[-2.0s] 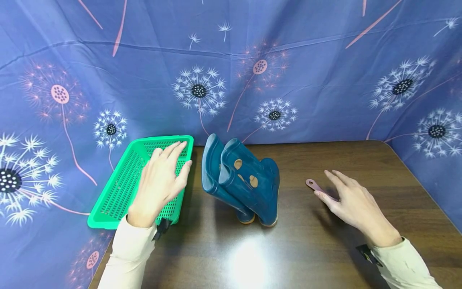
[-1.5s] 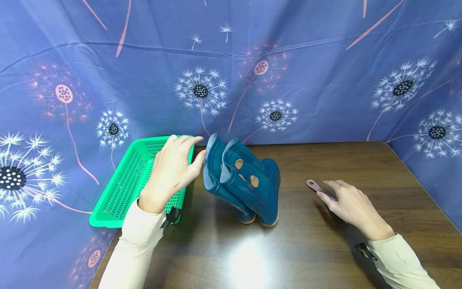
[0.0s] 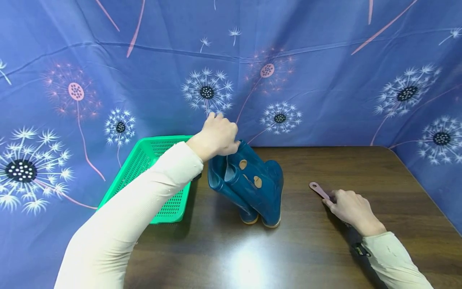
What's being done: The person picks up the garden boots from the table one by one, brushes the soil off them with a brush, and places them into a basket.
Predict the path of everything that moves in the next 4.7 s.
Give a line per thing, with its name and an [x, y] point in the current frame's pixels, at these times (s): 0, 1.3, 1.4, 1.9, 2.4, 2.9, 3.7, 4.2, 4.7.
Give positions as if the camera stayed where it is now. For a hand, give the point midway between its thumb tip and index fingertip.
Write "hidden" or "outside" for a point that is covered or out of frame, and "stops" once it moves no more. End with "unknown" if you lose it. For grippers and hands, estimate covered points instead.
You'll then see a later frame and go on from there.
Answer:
teal rubber boot with yellow sole: [258, 184] [265, 184] [267, 185] [280, 186] [325, 192] [293, 188] [274, 194] [261, 185] [261, 186]
teal rubber boot with yellow sole: [231, 190] [237, 193] [239, 193] [251, 190] [248, 185] [220, 181] [194, 196] stops
pink scrubbing brush: [330, 199] [330, 193] [331, 192] [335, 194] [350, 192] [355, 189] [307, 175] [286, 175] hidden
brown soil patch: [258, 181] [270, 180] [272, 181] [280, 182] [288, 183] [296, 184] [274, 189] [260, 180] [256, 181]
brown soil patch: [245, 177] [261, 178] [266, 180] [271, 181] [277, 183] [282, 185] [255, 193] [243, 186] [241, 187]
left hand: [238, 142] [275, 143] [282, 143] [306, 144] [333, 142] [273, 155] [244, 171] [231, 167] [233, 168]
right hand: [333, 204] [336, 189] [336, 188] [340, 190] [356, 188] [360, 185] [317, 180] [297, 185] unknown

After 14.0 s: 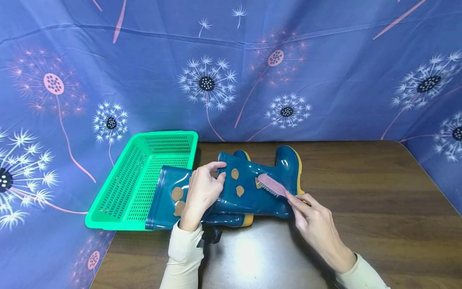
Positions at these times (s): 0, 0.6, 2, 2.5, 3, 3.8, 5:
pink scrubbing brush: [284, 191] [285, 188] [291, 188] [291, 188] [307, 187] [281, 192] [268, 199]
brown soil patch: [258, 183] [258, 183] [268, 182] hidden hidden [328, 187] [328, 187]
right hand: [294, 201] [291, 201] [296, 199] [304, 199] [315, 199] [292, 204] [275, 208]

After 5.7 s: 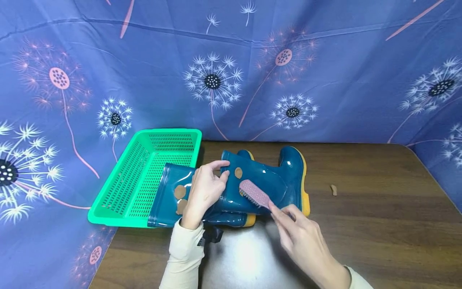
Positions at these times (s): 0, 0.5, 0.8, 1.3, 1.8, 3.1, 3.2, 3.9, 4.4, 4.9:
pink scrubbing brush: [266, 201] [268, 202] [265, 199] [273, 199] [276, 200] [285, 199] [284, 198] [273, 195] [260, 184] [263, 182]
right hand: [277, 209] [279, 212] [278, 210] [277, 215] [277, 215] [294, 213] unknown

